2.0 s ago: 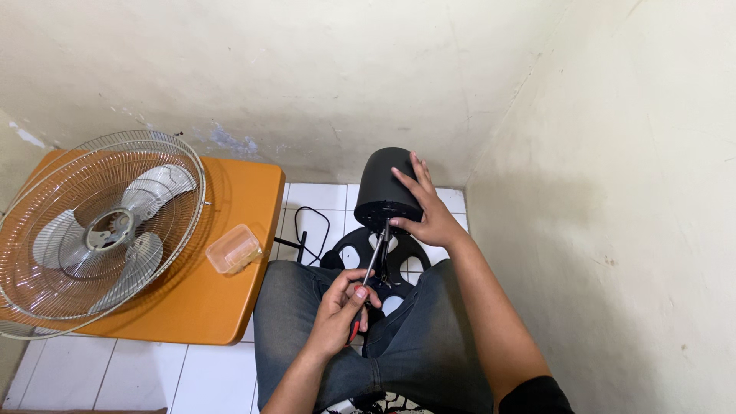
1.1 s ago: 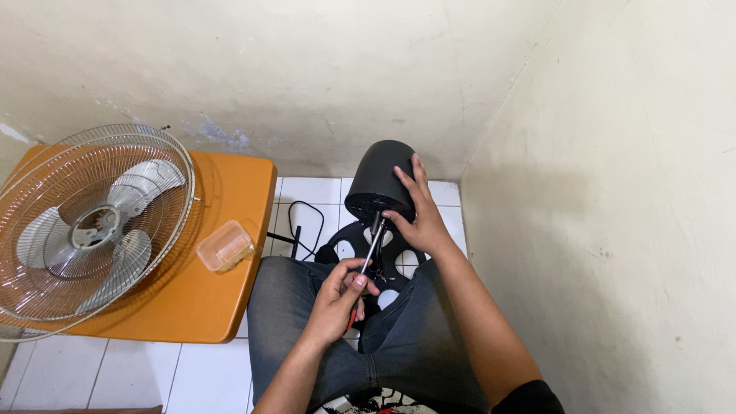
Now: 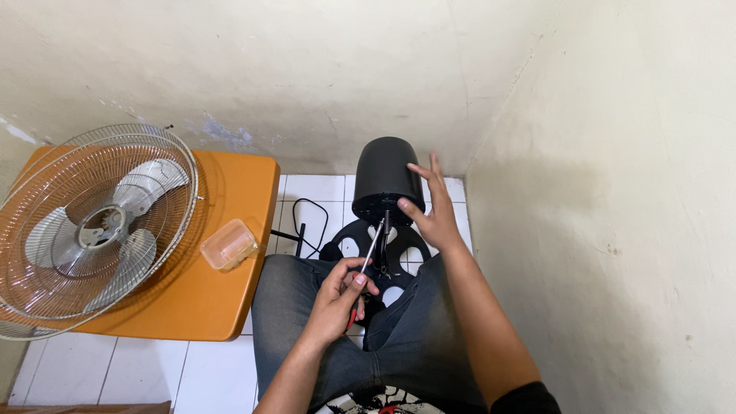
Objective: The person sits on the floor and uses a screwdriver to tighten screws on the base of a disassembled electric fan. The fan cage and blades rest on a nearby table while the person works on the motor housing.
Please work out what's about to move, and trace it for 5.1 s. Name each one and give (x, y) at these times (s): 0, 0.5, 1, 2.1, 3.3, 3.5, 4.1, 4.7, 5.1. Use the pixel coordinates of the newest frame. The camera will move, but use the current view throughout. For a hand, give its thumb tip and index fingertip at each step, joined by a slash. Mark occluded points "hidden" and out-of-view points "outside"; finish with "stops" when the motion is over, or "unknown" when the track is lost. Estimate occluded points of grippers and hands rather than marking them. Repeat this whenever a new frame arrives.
red and black screwdriver: (362, 274) (364, 274) (368, 273) (366, 271) (355, 264) (351, 263) (353, 264) (355, 269) (348, 269)
right hand: (399, 202)/(412, 163) (390, 198)/(384, 164) (392, 203)/(390, 161) (376, 208)/(412, 163) (406, 219)/(428, 185) (400, 227)/(424, 185) (403, 223)/(411, 231) (413, 173)/(410, 148) (391, 202)/(386, 183)

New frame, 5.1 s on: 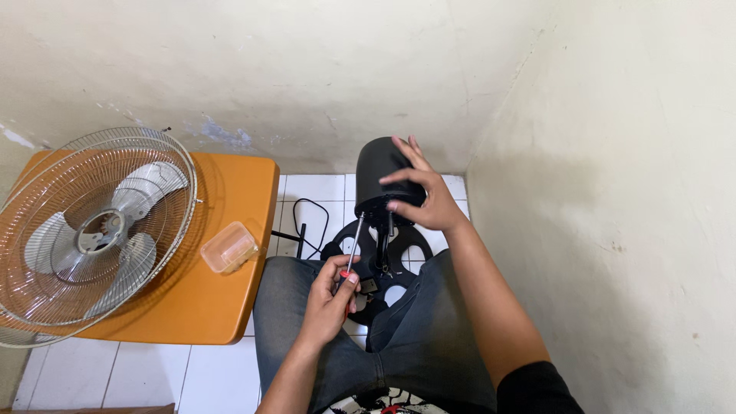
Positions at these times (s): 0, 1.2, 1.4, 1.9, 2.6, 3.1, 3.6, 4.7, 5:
red and black screwdriver: (347, 271) (355, 272) (364, 271) (368, 271) (370, 271) (370, 272) (370, 269) (370, 266) (368, 263)
left hand: (355, 275)/(360, 260) (363, 275)/(368, 260) (371, 277)/(375, 260) (376, 276)/(379, 260) (376, 275)/(378, 258) (376, 275)/(379, 260) (377, 272)/(378, 258) (377, 268)/(378, 254) (377, 265)/(377, 251)
right hand: (391, 204)/(385, 185) (398, 197)/(392, 184) (400, 197)/(391, 187) (399, 193)/(388, 185) (399, 205)/(389, 181) (397, 216)/(405, 168) (401, 218)/(416, 166) stops

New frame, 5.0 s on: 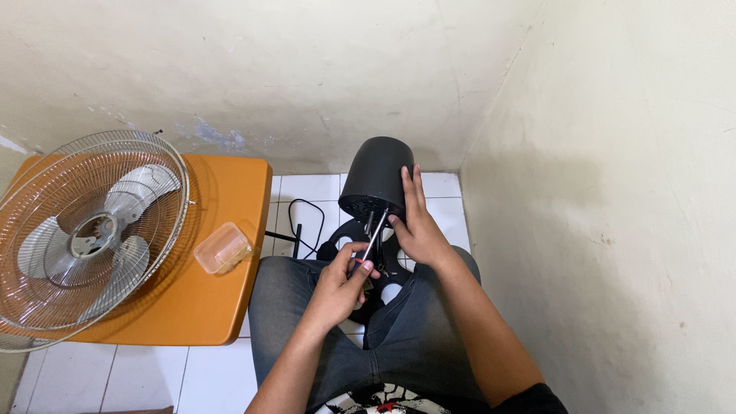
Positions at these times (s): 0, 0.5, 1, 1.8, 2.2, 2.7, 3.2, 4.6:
red and black screwdriver: (362, 261) (354, 252) (346, 244) stops
left hand: (370, 263)/(371, 249) (360, 260)/(359, 241) (342, 255)/(336, 237) (332, 258)/(332, 262) (334, 266)/(335, 258) (332, 271)/(333, 256) (331, 270)/(339, 259) (335, 270)/(320, 255)
right hand: (392, 217)/(407, 167) (388, 213)/(386, 180) stops

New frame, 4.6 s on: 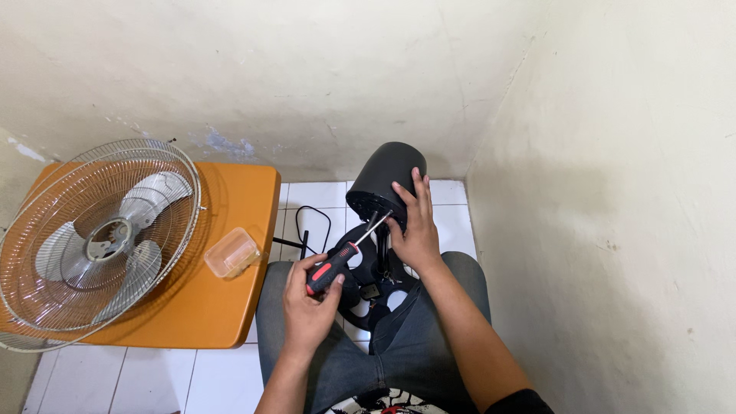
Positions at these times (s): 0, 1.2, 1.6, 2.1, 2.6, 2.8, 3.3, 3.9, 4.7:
red and black screwdriver: (353, 246) (356, 250) (349, 247) (355, 251) (352, 249) (351, 247) (353, 251) (366, 265) (354, 261)
left hand: (339, 274)/(324, 258) (333, 273)/(339, 264) (321, 267)/(328, 260) (341, 278)/(345, 266) (341, 274)/(334, 260) (339, 275)/(332, 258) (340, 281)/(332, 263) (359, 283)/(360, 278) (345, 283)/(346, 273)
right hand: (388, 219)/(395, 185) (385, 218)/(395, 178) (375, 218)/(389, 170) stops

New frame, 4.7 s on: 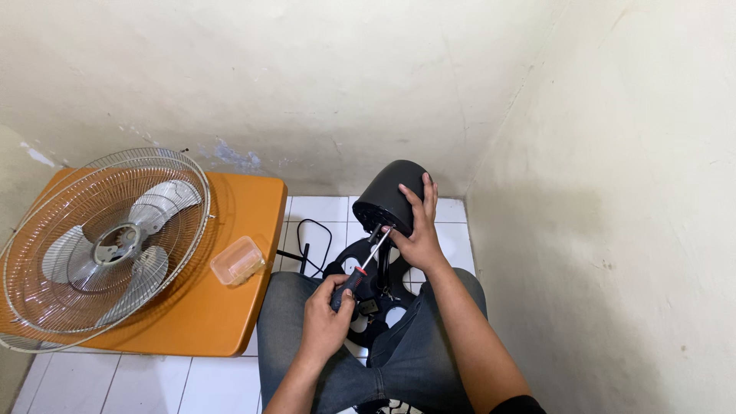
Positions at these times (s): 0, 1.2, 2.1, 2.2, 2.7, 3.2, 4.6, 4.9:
left hand: (350, 291)/(352, 282) (356, 289)/(348, 268) (345, 284)/(341, 270) (347, 289)/(339, 272) (343, 284)/(333, 270) (337, 283)/(325, 269) (353, 286)/(347, 265) (345, 280)/(343, 275)

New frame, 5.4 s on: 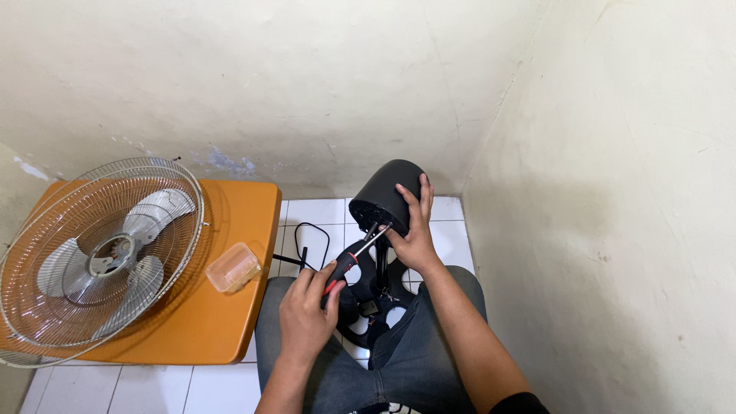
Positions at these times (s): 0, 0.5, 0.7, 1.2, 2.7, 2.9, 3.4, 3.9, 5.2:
left hand: (341, 285)/(332, 265) (341, 283)/(338, 273) (350, 283)/(342, 266) (351, 286)/(345, 264) (343, 274)/(350, 264) (345, 280)/(343, 271) (354, 280)/(352, 263) (351, 271)/(354, 249) (351, 285)/(343, 270)

